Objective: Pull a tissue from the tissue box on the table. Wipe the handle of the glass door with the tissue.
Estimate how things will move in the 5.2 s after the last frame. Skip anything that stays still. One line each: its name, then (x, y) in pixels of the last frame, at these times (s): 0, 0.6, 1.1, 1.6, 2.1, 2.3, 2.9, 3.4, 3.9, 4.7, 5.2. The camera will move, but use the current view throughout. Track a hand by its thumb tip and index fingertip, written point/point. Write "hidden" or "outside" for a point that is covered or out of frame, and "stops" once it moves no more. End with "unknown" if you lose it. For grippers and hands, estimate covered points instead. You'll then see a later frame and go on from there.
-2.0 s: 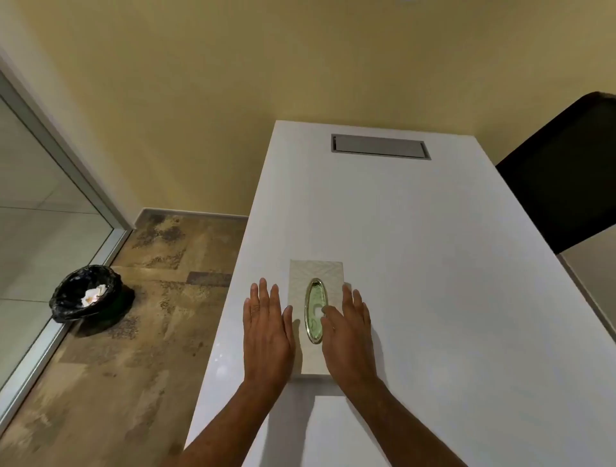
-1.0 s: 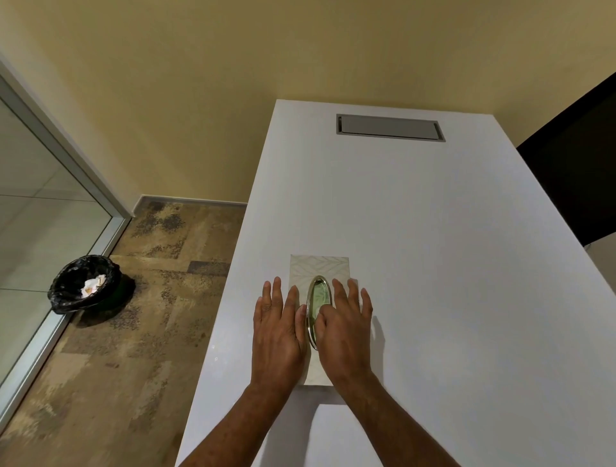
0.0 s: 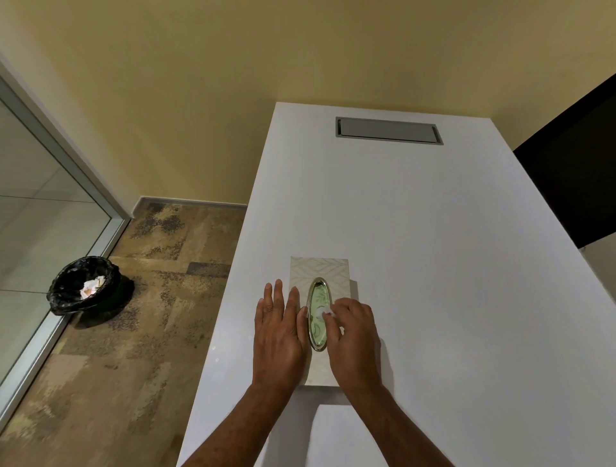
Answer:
white tissue: (322, 312) (338, 301) (351, 289) (256, 294) hidden hidden hidden hidden hidden hidden hidden
left hand: (302, 310)/(291, 285) (303, 310)/(294, 285) (298, 301)/(284, 269) (107, 355)/(51, 271) unknown
right hand: (325, 313)/(331, 307) (364, 295)/(355, 297) (388, 284)/(377, 283) (334, 299)/(317, 279) unknown

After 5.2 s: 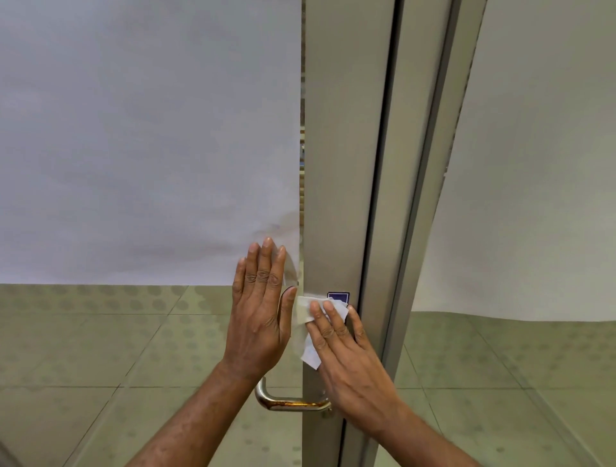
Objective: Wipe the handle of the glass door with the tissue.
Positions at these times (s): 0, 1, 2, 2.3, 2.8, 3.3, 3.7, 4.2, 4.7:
white tissue: (319, 323) (323, 336) (318, 348) (320, 330) (322, 307) (318, 323) (322, 305) (321, 338) (322, 314)
right hand: (322, 361)/(312, 313) (338, 362)/(313, 331) (327, 366)/(313, 333) (321, 355)/(313, 322) (328, 316)/(317, 296) (334, 363)/(310, 326) (292, 357)/(314, 305) (276, 379)/(311, 349) (277, 359)/(310, 320)

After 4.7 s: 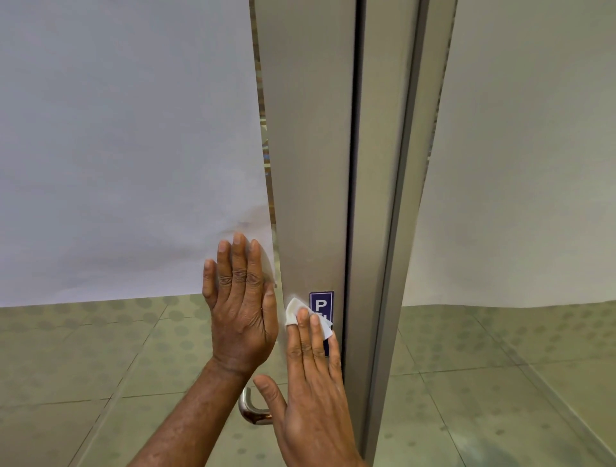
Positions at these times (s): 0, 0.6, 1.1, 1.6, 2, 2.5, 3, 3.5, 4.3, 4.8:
white tissue: (306, 316) (300, 363) (353, 391) (299, 323) (294, 324) (290, 332) (327, 366) (316, 402) (258, 410) (246, 407)
right hand: (257, 370)/(293, 322) (276, 390)/(288, 363) (389, 376)/(359, 379) (297, 324)/(307, 302) (290, 321)/(291, 314) (294, 322)/(294, 317) (330, 357)/(324, 350) (327, 413)/(312, 400) (263, 441)/(257, 425) (236, 440)/(238, 424)

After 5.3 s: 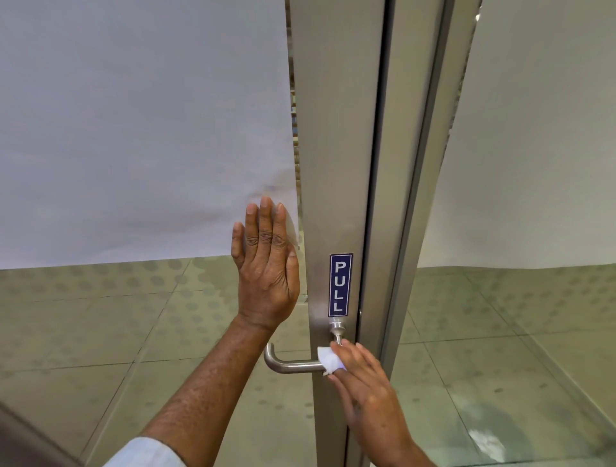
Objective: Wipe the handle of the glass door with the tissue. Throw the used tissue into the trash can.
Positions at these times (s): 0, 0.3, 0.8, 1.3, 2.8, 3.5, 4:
white tissue: (330, 360) (313, 381) (277, 381) (253, 363) outside outside outside
left hand: (282, 246)/(271, 203) (281, 247)/(271, 203) (280, 249)/(271, 205) (274, 255)/(273, 207) outside outside outside
right hand: (328, 375)/(324, 361) (319, 376)/(312, 368) (277, 369)/(267, 365) (253, 340)/(248, 338) outside outside outside

